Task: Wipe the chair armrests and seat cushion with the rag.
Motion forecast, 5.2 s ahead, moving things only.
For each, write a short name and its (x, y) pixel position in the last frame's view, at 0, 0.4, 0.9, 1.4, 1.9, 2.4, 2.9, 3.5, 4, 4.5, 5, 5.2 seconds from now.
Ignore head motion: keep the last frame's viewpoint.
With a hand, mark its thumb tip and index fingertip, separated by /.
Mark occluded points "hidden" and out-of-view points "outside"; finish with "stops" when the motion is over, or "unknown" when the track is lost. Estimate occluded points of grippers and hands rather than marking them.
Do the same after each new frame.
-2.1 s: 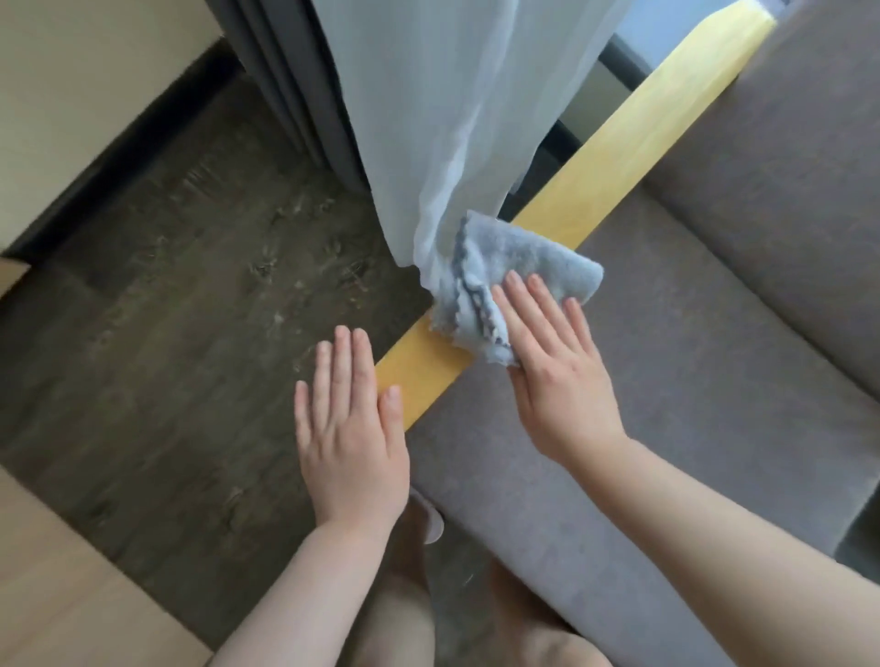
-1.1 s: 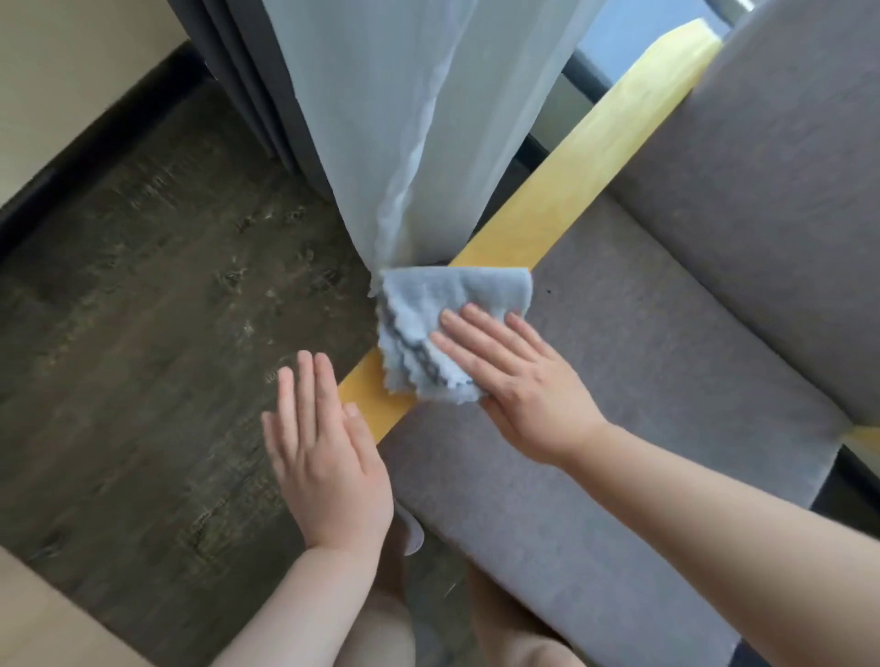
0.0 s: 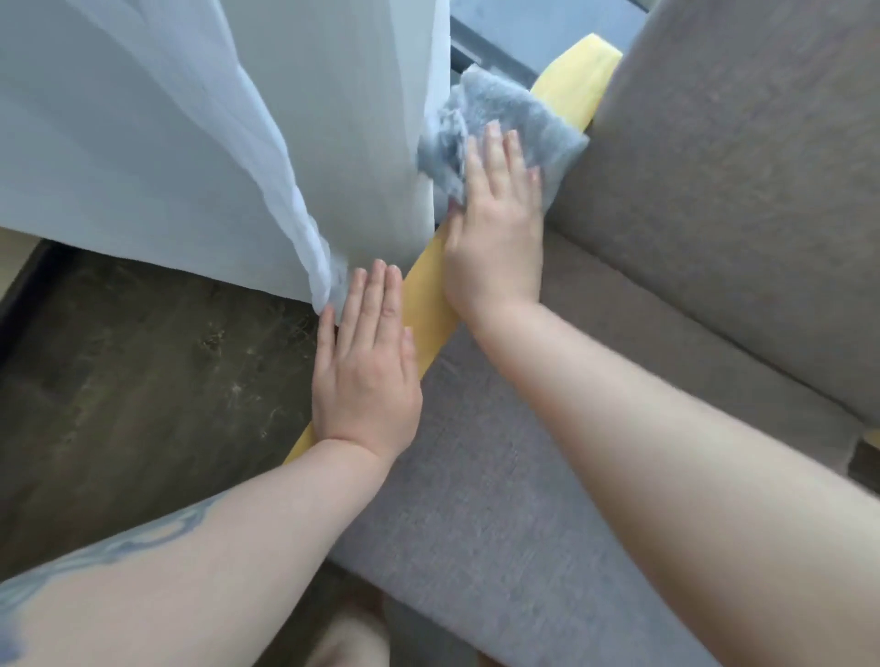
light blue rag: (498, 140) (514, 126) (483, 376) outside outside outside outside outside outside outside outside outside
left hand: (398, 328)/(385, 272) (401, 334)/(386, 276) (412, 342)/(402, 271) (642, 630)/(673, 582) outside outside outside outside outside outside outside outside
right hand: (465, 205)/(474, 144) (464, 176)/(492, 117) (490, 445)/(492, 375) outside outside outside outside outside outside outside outside outside

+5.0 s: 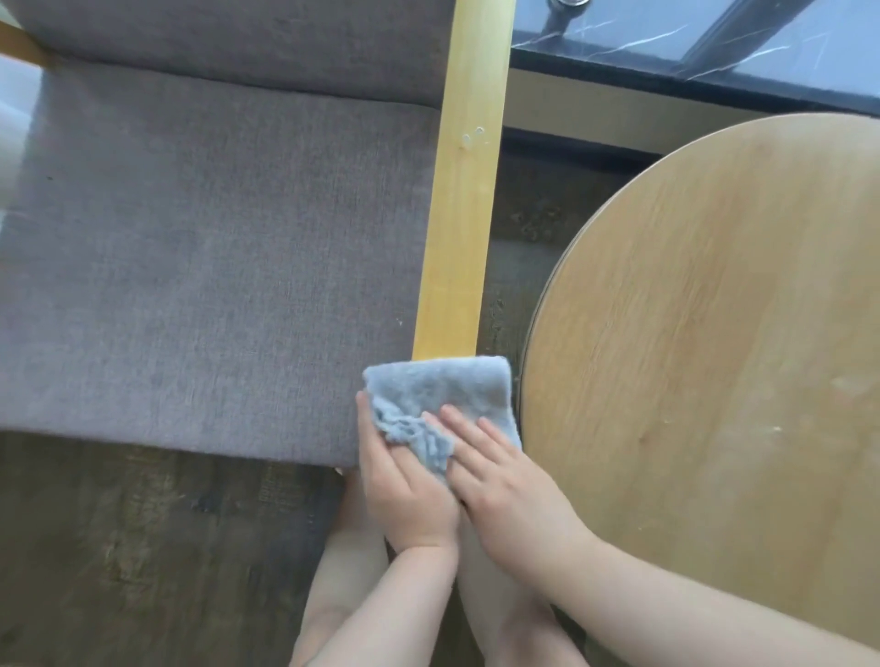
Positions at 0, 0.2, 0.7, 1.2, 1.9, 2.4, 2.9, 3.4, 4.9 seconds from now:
light blue rag: (443, 408) (466, 385) (450, 301) (476, 208) (480, 162) (448, 167) (484, 119) (455, 129) outside
left hand: (390, 440)/(369, 402) (391, 457)/(371, 423) (396, 319)/(381, 299) (392, 317)/(399, 311) (431, 308)/(403, 279) (433, 305)/(408, 279) (433, 305)/(409, 277) (454, 236)/(427, 201) (470, 218)/(443, 170)
right hand: (463, 483)/(420, 434) (502, 457)/(453, 401) (486, 365)/(444, 349) (486, 269)/(457, 220) (493, 230)/(473, 172) (471, 219)/(429, 179) (500, 192)/(478, 131) (476, 185)/(440, 138) outside

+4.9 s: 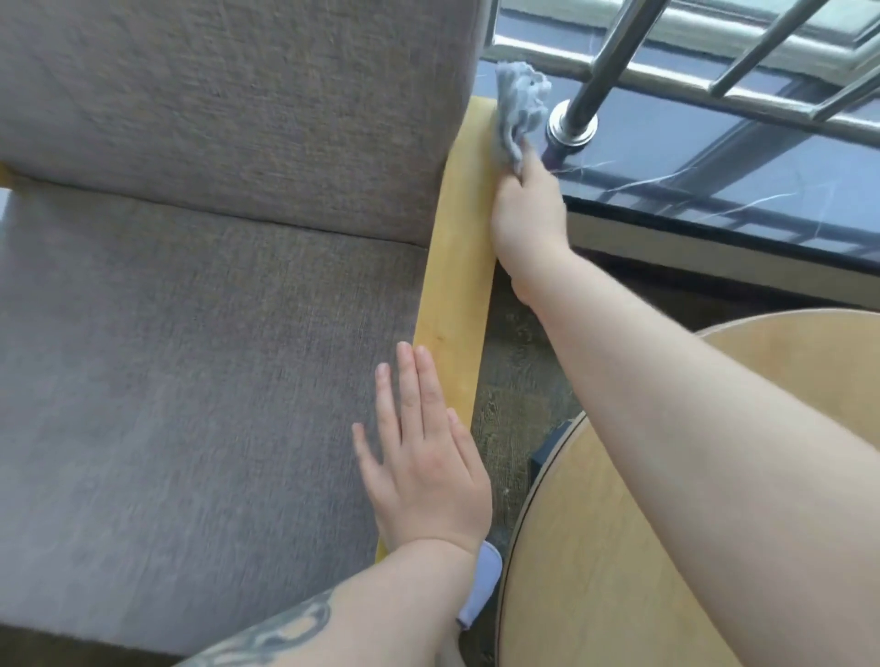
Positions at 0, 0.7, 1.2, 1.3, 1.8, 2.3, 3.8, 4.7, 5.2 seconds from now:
light blue rag: (520, 110) (450, 430) (436, 358) (427, 422) (405, 576) (434, 376) (435, 296) (482, 194) (441, 266)
left hand: (446, 417)/(419, 356) (414, 500)/(405, 435) (397, 574)/(372, 500) (409, 569)/(375, 497) (404, 571)/(379, 500) (415, 581)/(404, 506) (420, 563)/(415, 486) (453, 443)/(443, 378) (454, 446)/(445, 377)
right hand: (517, 175)/(519, 128) (461, 505)/(447, 447) (443, 428)/(434, 368) (417, 489)/(423, 423) (395, 654)/(384, 582) (457, 431)/(425, 368) (452, 353)/(432, 286) (454, 248)/(484, 196) (427, 321)/(402, 256)

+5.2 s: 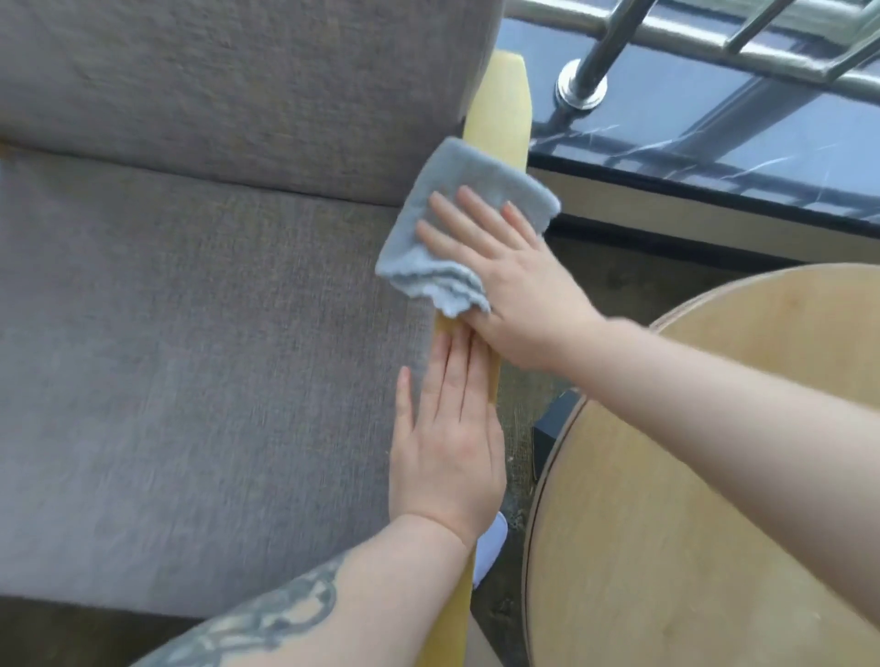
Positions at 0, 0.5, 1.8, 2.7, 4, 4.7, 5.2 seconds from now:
light blue rag: (465, 223) (459, 308) (325, 575) (295, 487) (159, 497) (25, 486) (81, 355)
left hand: (482, 403)/(470, 337) (452, 579)/(430, 504) (208, 560)/(219, 491) (233, 470)/(235, 411) (73, 508)/(87, 444) outside outside
right hand: (452, 281)/(425, 213) (465, 366)/(439, 289) (302, 629)/(325, 540) (274, 527)/(293, 458) (144, 565)/(152, 485) (55, 549)/outside (113, 420)/(71, 345)

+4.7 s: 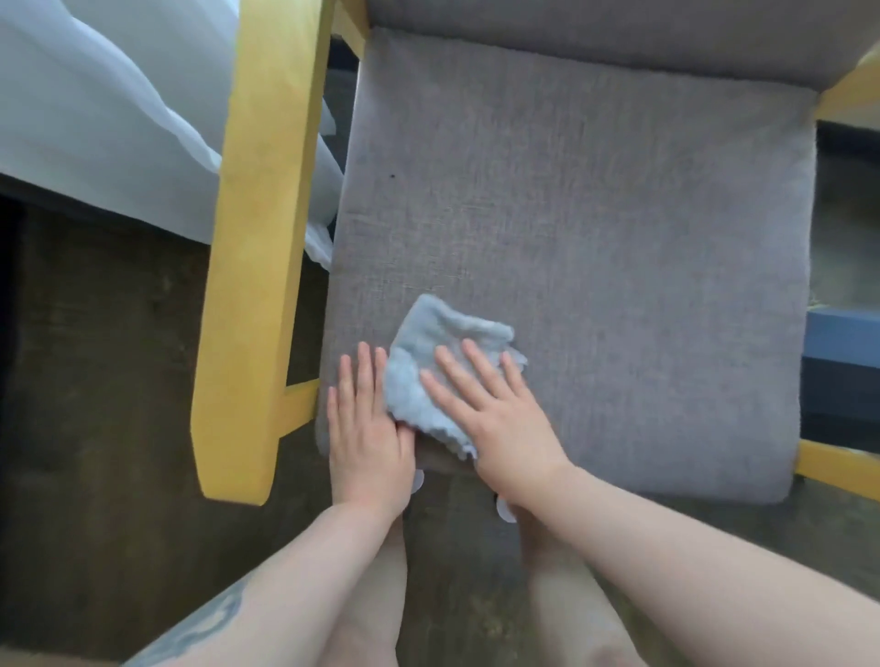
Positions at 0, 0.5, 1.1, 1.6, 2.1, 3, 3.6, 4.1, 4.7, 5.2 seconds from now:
light blue rag: (448, 371) (483, 246) (377, 201) (440, 80) (542, 194) hidden hidden hidden hidden hidden
left hand: (401, 407)/(372, 350) (381, 358)/(352, 307) (390, 300)/(353, 261) (410, 241)/(373, 196) (503, 249)/(486, 207) unknown
right hand: (476, 430)/(433, 365) (513, 310)/(478, 234) (425, 220)/(362, 183) (448, 141)/(430, 80) (563, 245)/(543, 191) unknown

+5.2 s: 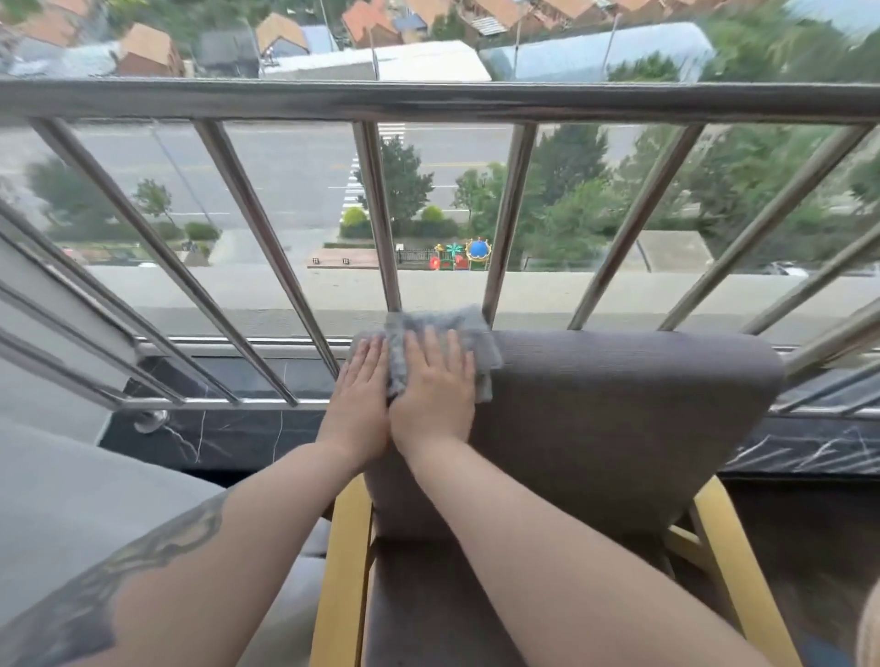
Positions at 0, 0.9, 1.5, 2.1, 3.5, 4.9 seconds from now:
light blue rag: (441, 353) (599, 354) (693, 353) (694, 390) (589, 382) (683, 429)
left hand: (393, 390)/(383, 331) (544, 374)/(539, 326) (592, 373)/(592, 326) (521, 438)/(529, 392) (456, 443)/(431, 399) (546, 444)/(510, 413)
right hand: (411, 372)/(416, 318) (610, 395)/(588, 349) (687, 389)/(680, 338) (665, 431)/(679, 394) (571, 424)/(577, 387) (643, 467)/(675, 430)

